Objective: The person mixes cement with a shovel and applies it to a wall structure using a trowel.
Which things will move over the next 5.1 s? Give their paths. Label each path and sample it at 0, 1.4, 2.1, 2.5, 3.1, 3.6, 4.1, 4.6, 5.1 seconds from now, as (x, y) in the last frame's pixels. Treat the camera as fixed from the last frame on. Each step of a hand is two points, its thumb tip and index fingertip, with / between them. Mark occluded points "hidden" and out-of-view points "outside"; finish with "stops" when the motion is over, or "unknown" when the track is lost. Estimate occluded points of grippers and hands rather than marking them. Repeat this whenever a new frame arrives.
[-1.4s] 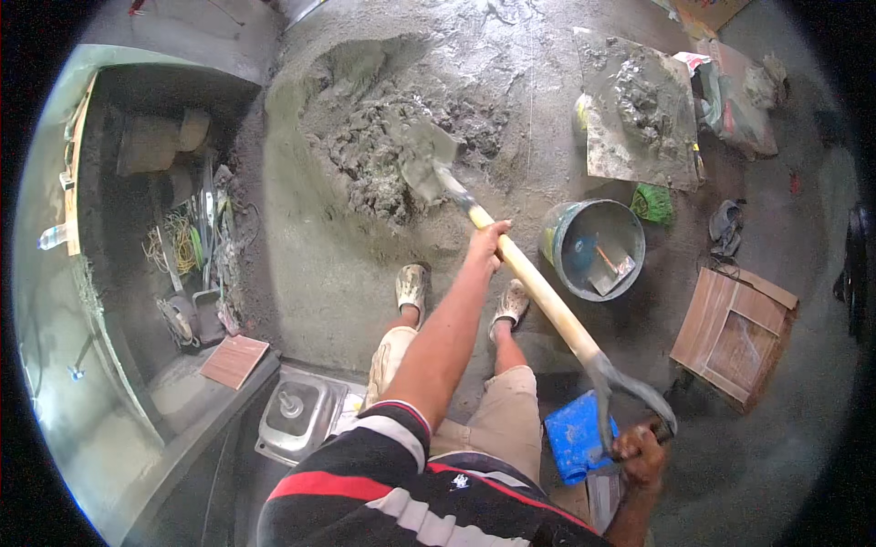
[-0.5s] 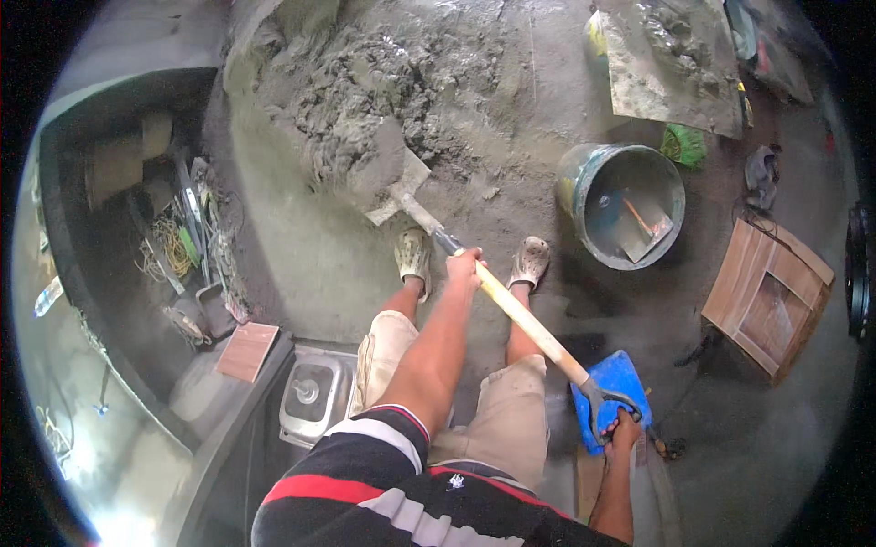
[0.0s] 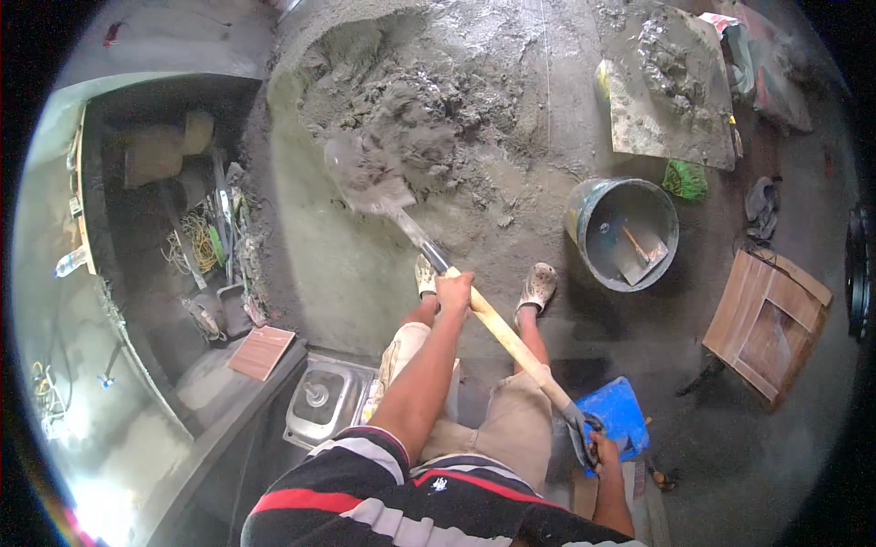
wooden-handled shovel: (472, 298) (439, 278) (432, 266) (419, 269) (427, 262) (423, 256) (426, 262) (429, 272) (498, 303)
small blue plastic scoop: (606, 237) (606, 237) (601, 254) (580, 241) (587, 245) (403, 119) (352, 97) (606, 222) (600, 238)
left hand: (470, 274)/(460, 278) (436, 227)/(425, 227) (436, 232)/(425, 230) (420, 233)/(414, 232) (427, 232)/(420, 228) (425, 231)/(419, 227) (425, 233)/(418, 229) (425, 229)/(418, 232) (488, 270)/(487, 275)
right hand: (592, 434)/(590, 436) (602, 302)/(611, 285) (619, 264)/(616, 259) (598, 241)/(596, 234) (590, 236)/(594, 237) (390, 98)/(394, 98) (342, 61)/(351, 71) (605, 220)/(629, 210) (610, 442)/(614, 438)

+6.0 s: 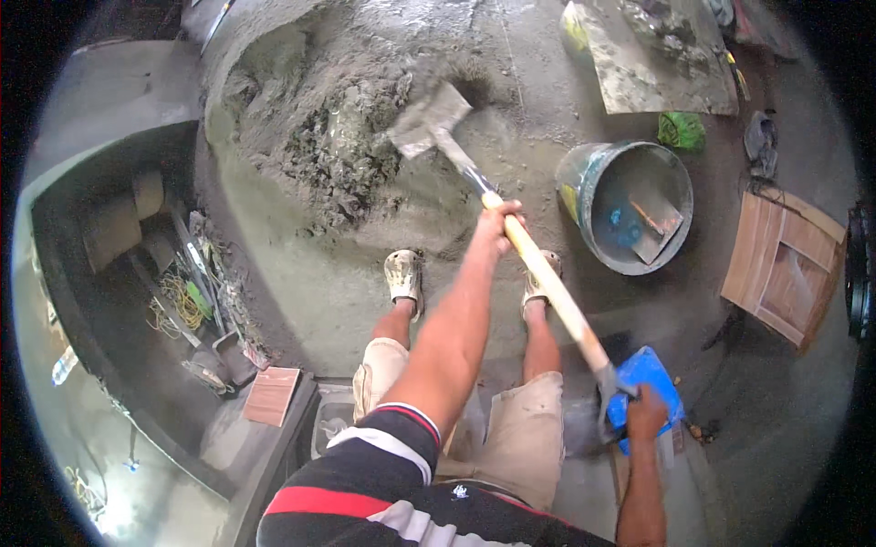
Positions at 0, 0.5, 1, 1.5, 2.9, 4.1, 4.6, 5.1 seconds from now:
wooden-handled shovel: (520, 239) (507, 288) (567, 340) (477, 263) (421, 248) (503, 289) (518, 309) (571, 308)
left hand: (519, 204)/(513, 207) (450, 227)/(463, 225) (578, 316)/(575, 324) (455, 219)/(453, 224) (382, 180)/(357, 181) (487, 242)/(460, 235) (504, 266)/(504, 279) (594, 307)/(589, 310)
right hand: (640, 399)/(639, 391) (670, 453)/(685, 443) (656, 495)/(661, 491) (633, 386)/(639, 377) (597, 391)/(592, 413) (633, 450)/(629, 465) (645, 463)/(649, 450) (641, 490)/(649, 489)

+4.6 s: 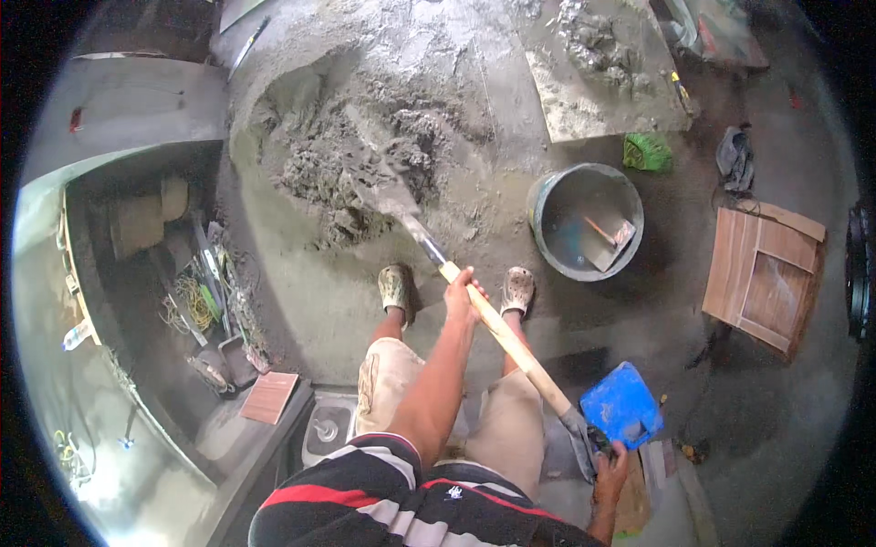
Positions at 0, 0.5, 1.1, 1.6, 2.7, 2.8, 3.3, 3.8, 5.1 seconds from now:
wooden-handled shovel: (479, 302) (537, 312) (443, 218) (537, 310) (422, 282) (426, 289) (534, 339) (455, 290) (489, 224)
left hand: (470, 268)/(470, 279) (555, 309)/(551, 313) (422, 172)/(421, 178) (542, 283)/(541, 289) (415, 258)/(411, 260) (419, 262)/(414, 264) (536, 316)/(531, 320) (445, 259)/(441, 263) (469, 181)/(466, 185)
right hand: (603, 452)/(609, 443) (609, 488)/(618, 489) (594, 358)/(608, 358) (640, 482)/(649, 481) (559, 420)/(559, 426) (565, 415)/(565, 417) (637, 478)/(634, 481) (593, 397)/(592, 397) (616, 364)/(626, 361)

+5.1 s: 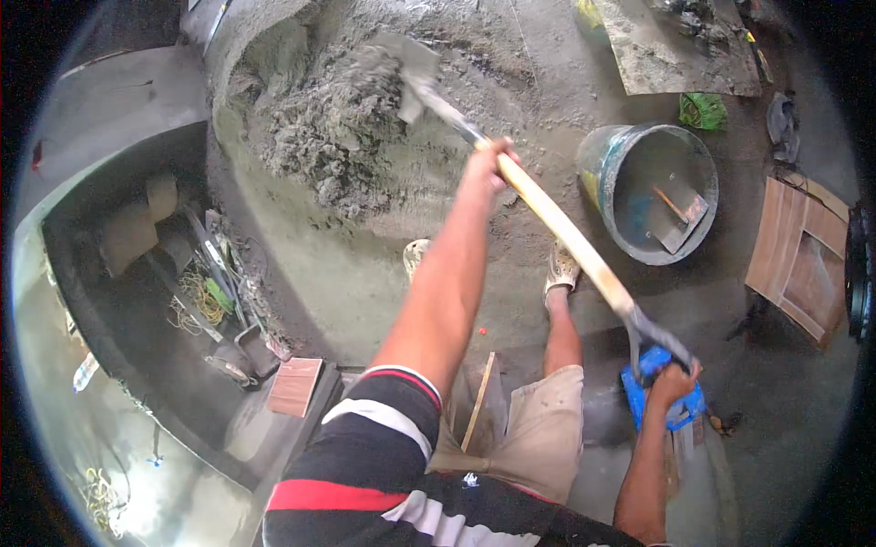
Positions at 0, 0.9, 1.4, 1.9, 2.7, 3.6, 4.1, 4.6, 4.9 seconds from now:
wooden-handled shovel: (531, 194) (497, 249) (545, 243) (607, 306) (508, 250) (466, 250) (450, 255) (511, 258) (472, 246)
left hand: (501, 140)/(496, 145) (447, 170)/(445, 177) (508, 179)/(500, 180) (622, 294)/(611, 288) (481, 192)/(488, 206) (467, 230)/(458, 229) (437, 210)/(423, 214) (499, 222)/(474, 221) (452, 200)/(423, 200)
right hand: (676, 358)/(686, 354) (705, 434)/(712, 407) (726, 425)/(727, 418) (705, 478)/(706, 471) (692, 433)/(699, 434) (632, 357)/(635, 353) (630, 372)/(613, 384) (709, 398)/(689, 408) (693, 390)/(673, 404)

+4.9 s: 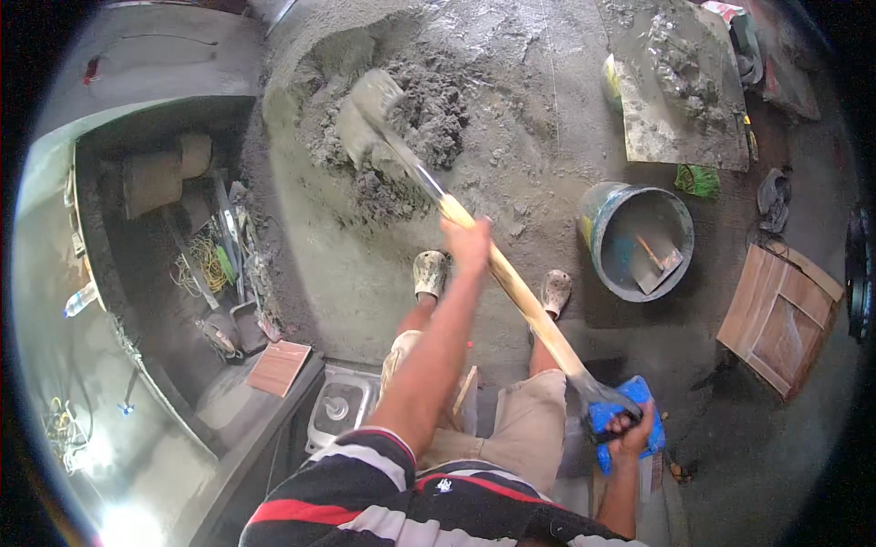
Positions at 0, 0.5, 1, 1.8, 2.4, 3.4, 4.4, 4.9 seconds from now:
wooden-handled shovel: (493, 257) (522, 290) (500, 258) (482, 268) (578, 340) (563, 325) (483, 274) (509, 299)
left hand: (483, 220)/(459, 216) (514, 253)/(492, 250) (464, 200)/(445, 193) (485, 267)/(487, 260) (596, 331)/(588, 331) (576, 304)/(571, 309) (453, 184)/(458, 195) (472, 180)/(471, 188)
right hand: (652, 401)/(634, 411) (660, 433)/(643, 435) (601, 397)/(581, 412) (638, 417)/(639, 406) (651, 494)/(656, 495) (653, 482)/(657, 483) (636, 517)/(650, 517) outside

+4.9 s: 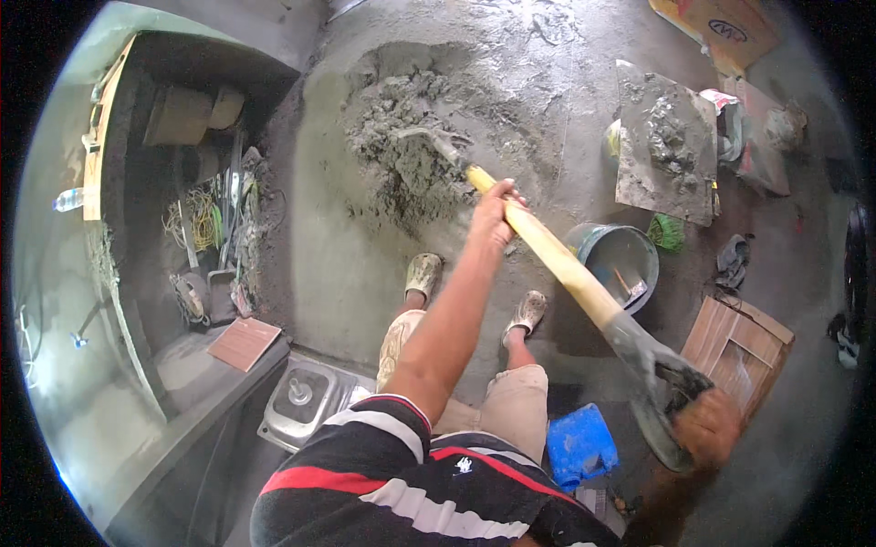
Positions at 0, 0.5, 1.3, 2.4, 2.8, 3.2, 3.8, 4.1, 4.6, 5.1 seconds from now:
wooden-handled shovel: (543, 245) (582, 285) (568, 274) (542, 249) (546, 251) (541, 273) (563, 297) (574, 318) (533, 306) (480, 279)
left hand: (507, 180)/(504, 186) (553, 229)/(548, 233) (573, 254)/(563, 247) (506, 187)/(505, 197) (527, 203)/(524, 209) (530, 235)/(524, 238) (553, 261)/(551, 264) (561, 283)/(560, 289) (528, 274)/(524, 279) (456, 249)/(447, 249)
right hand: (659, 439)/(671, 420) (656, 430)/(670, 419) (601, 420)/(599, 422) (655, 390)/(664, 385) (692, 391)/(690, 391) (659, 391)/(658, 396) (676, 407)/(675, 408) (667, 445)/(677, 432) (640, 438)/(644, 435) (550, 417)/(549, 423)

